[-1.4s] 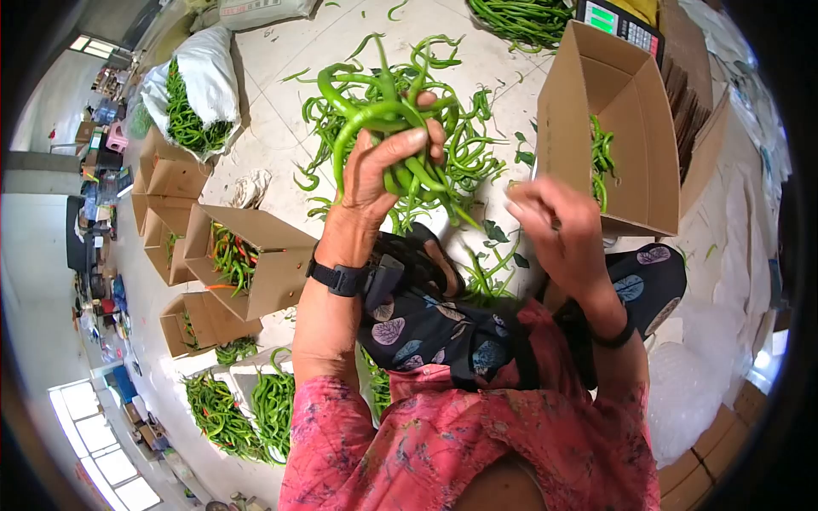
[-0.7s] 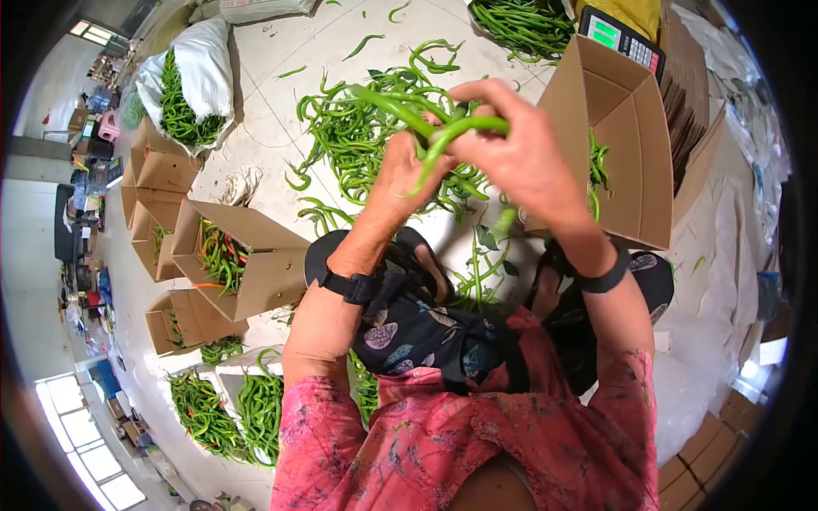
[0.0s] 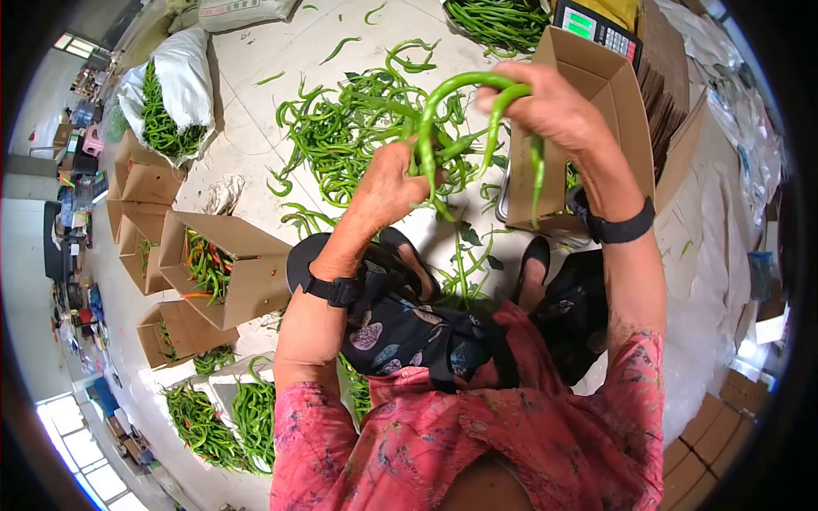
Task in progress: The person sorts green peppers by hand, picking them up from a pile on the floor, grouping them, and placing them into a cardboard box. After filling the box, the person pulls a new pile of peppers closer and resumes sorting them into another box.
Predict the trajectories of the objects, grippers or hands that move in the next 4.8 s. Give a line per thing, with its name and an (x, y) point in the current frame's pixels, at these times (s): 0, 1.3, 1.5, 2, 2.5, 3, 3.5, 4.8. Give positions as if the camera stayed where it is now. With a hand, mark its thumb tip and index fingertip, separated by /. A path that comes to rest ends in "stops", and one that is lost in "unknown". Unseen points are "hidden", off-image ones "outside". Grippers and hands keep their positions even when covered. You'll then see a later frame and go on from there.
bunch of green peppers: (415, 134) (391, 155) (375, 162) (406, 146) (437, 136) (451, 134) (455, 133) (465, 139)
left hand: (443, 175)/(439, 153) (374, 143)/(423, 106) (357, 128)/(403, 91) (390, 120)/(416, 93) (437, 131)/(446, 106) (442, 134)/(454, 139) (421, 120)/(446, 119) (442, 132)/(458, 136)
right hand: (493, 107)/(478, 96) (466, 181)/(459, 160) (528, 117)/(509, 125) (422, 184)/(427, 152) (444, 160)/(443, 139) (452, 138)/(451, 135) (465, 135)/(464, 125) (456, 175)/(468, 138)

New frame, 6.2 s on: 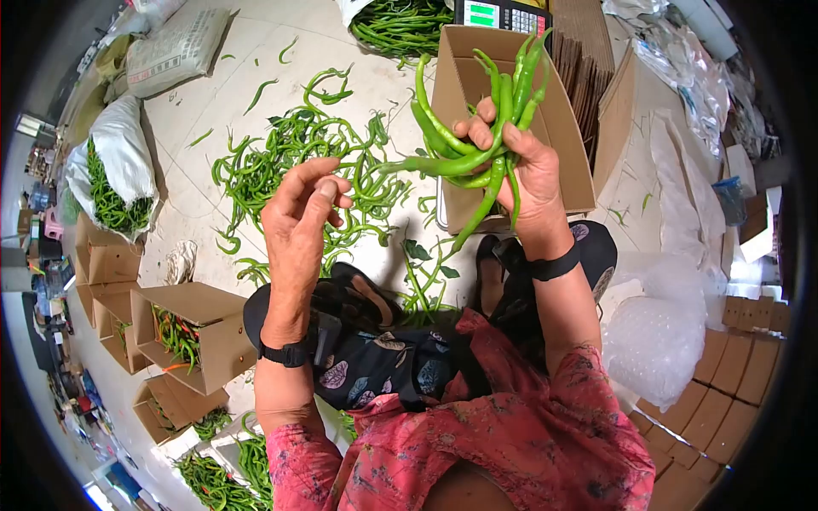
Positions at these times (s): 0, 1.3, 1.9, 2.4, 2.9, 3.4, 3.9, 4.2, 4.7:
bunch of green peppers: (492, 134) (514, 163) (604, 122) hidden hidden hidden hidden hidden hidden
left hand: (330, 181)/(336, 165) (442, 151)/(453, 110) (281, 144)/(278, 125) (293, 324)/(298, 318) (328, 340)/(330, 338) (359, 192)/(351, 191) (344, 208)/(345, 208) (292, 228)/(289, 223) (250, 202)/(252, 165)
right hand: (513, 127)/(486, 111) (506, 164)/(490, 127) (601, 92)/(594, 83) (538, 61)/(533, 58) (487, 270)/(461, 261) (425, 243)/(414, 247) (425, 240)/(416, 245) (413, 242)/(408, 249) (397, 242)/(396, 246)

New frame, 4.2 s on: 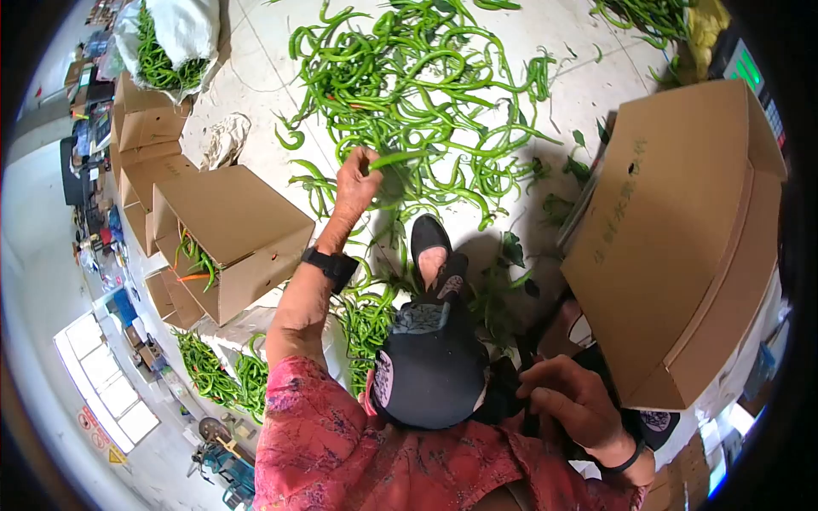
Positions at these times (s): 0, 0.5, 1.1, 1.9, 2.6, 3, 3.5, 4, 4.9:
bunch of green peppers: hidden (332, 70) (338, 62) (292, 80) (248, 504) (281, 421) (352, 388) (359, 366) (370, 327)
red-orange pepper: hidden hidden hidden hidden (123, 497) (171, 424) (238, 382) (253, 360) (282, 319)
thin curved green pepper: hidden hidden hidden hidden hidden (579, 502) (621, 442) (614, 496) hidden
long green pepper: hidden hidden hidden hidden outside (218, 430) (378, 393) (441, 411) (527, 426)
pair of curved green peppers: hidden hidden hidden hidden hidden (539, 455) (579, 379) (562, 354) (529, 306)
left hand: (376, 172)/(374, 165) (328, 104)/(343, 55) (344, 101)/(350, 59) (311, 117)/(323, 76) outside/(396, 469) (267, 476)/(390, 374) (397, 456)/(458, 323) unknown
right hand: (538, 394)/(526, 379) (518, 347)/(513, 337) (521, 321)/(515, 313) (522, 372)/(513, 359) (545, 383)/(613, 297) outside/(553, 483) (643, 451)/(620, 429) outside/(601, 482) (626, 434)/(576, 402)

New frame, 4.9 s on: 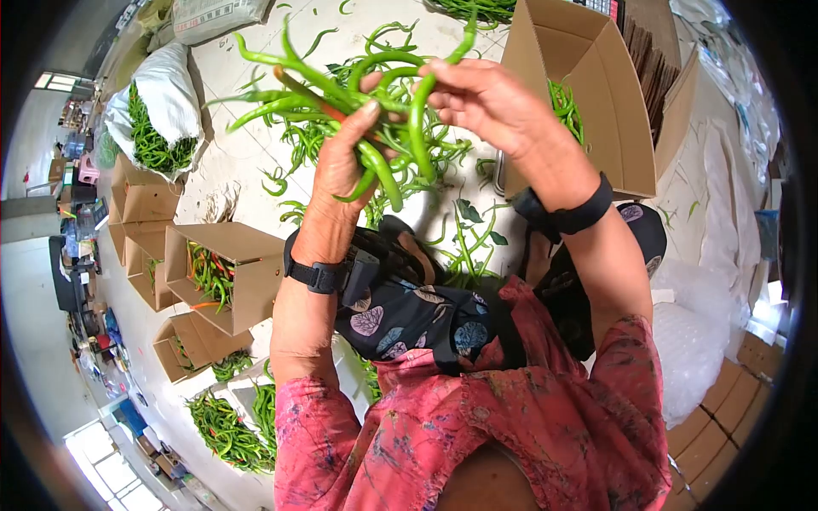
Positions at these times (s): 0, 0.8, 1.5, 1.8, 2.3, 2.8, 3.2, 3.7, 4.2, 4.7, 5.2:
bunch of green peppers: (345, 112) (334, 107) (349, 108) (358, 116) (340, 120) (373, 132) (361, 126) (344, 120) (364, 124) (364, 124) (372, 119)
red-orange pepper: (313, 100) (299, 109) (323, 115) (361, 127) (302, 134) (300, 142) (300, 123) (286, 109) (312, 109) (331, 123) (431, 73)
long green pepper: (419, 109) (573, 132) hidden hidden hidden hidden hidden hidden hidden hidden hidden
pair of green peppers: hidden (281, 83) (319, 81) (351, 84) (595, 19) hidden hidden hidden hidden hidden hidden
pair of curved green peppers: (383, 64) (376, 43) (404, 46) (390, 42) (370, 36) (442, 67) (463, 71) (532, 53) (601, 55) (574, 140) hidden
left hand: (368, 106)/(382, 85) (362, 106)/(373, 79) (399, 121)/(410, 97) (424, 148)/(414, 108) (375, 125)/(368, 76) (387, 159)/(429, 101) (387, 123)/(414, 92) (355, 103)/(372, 86) (388, 106)/(402, 87) (416, 127)/(431, 101) (400, 112)/(418, 96)
right hand: (436, 63)/(416, 75) (592, 65)/(534, 41) (581, 93)/(582, 75) (393, 129)/(379, 81) (590, 39)/(574, 23) (472, 107)/(447, 25) (469, 83)/(453, 82) (543, 53)/(519, 48) (612, 63)/(594, 37) (571, 94)/(561, 65) (439, 49)/(418, 60)

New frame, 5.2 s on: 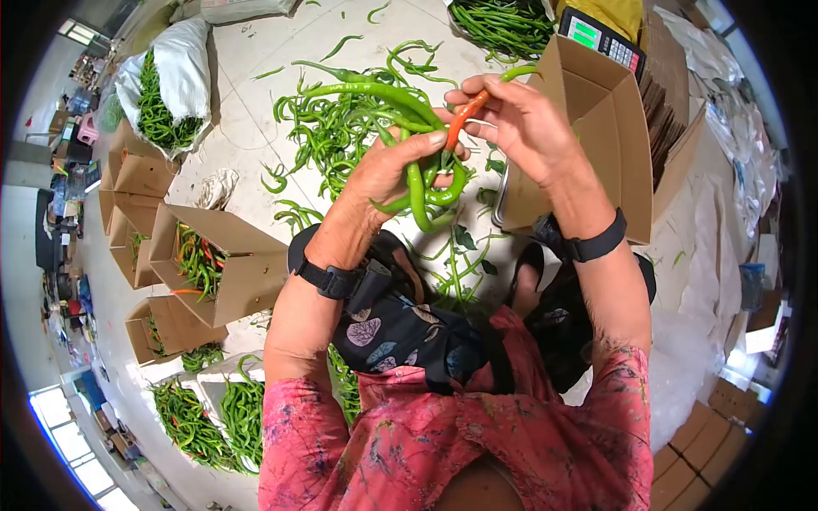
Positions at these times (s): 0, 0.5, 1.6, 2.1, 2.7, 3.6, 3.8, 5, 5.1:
bunch of green peppers: (409, 134) (437, 147) (537, 160) (604, 167) hidden hidden hidden hidden hidden
red-orange pepper: (476, 102) (463, 99) (550, 195) (609, 214) (659, 191) hidden hidden hidden hidden
left hand: (441, 133)/(455, 121) (476, 167)/(477, 153) (382, 98)/(408, 103) (369, 84)/(417, 65) (640, 169)/(622, 127) (270, 250)/(267, 238) (394, 244)/(394, 228) (354, 194)/(329, 182) (369, 191)/(327, 180)
right hand: (488, 81)/(465, 87) (442, 145)/(452, 133) (531, 140)/(534, 142) (605, 161)/(601, 151) (679, 167)/(665, 152) (494, 238)/(490, 237) (465, 263)/(465, 266) (461, 272)/(467, 273) (462, 271)/(467, 272)

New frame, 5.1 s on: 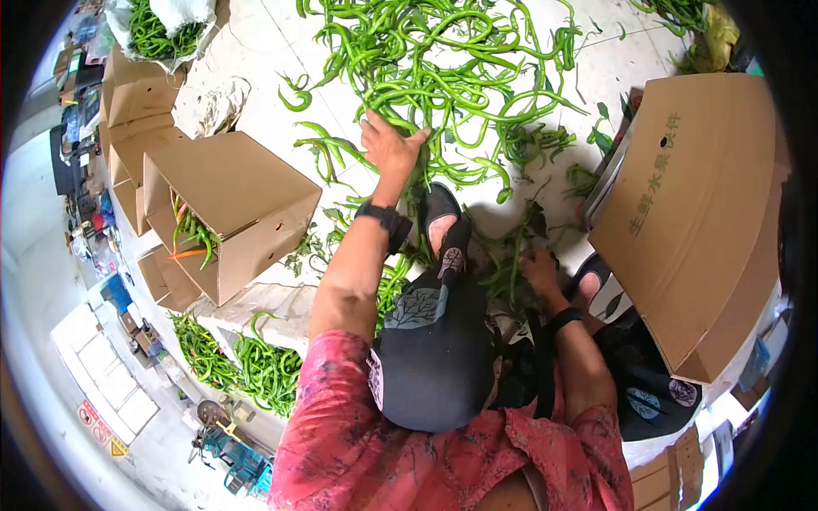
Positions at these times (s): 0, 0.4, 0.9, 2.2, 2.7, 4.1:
bunch of green peppers: (399, 105) (396, 94) (371, 77) hidden outside outside
long green pepper: hidden hidden hidden (449, 49) (502, 70) (682, 307)
left hand: (426, 135)/(365, 111) (410, 127)/(363, 97) (378, 116)/(349, 80) outside outside/(311, 450) (482, 502)/(539, 381)
right hand: (523, 258)/(527, 257) (517, 252)/(521, 251) (518, 236)/(520, 236) (635, 499)/(619, 488) (607, 399)/(624, 382) (688, 443)/(753, 330)

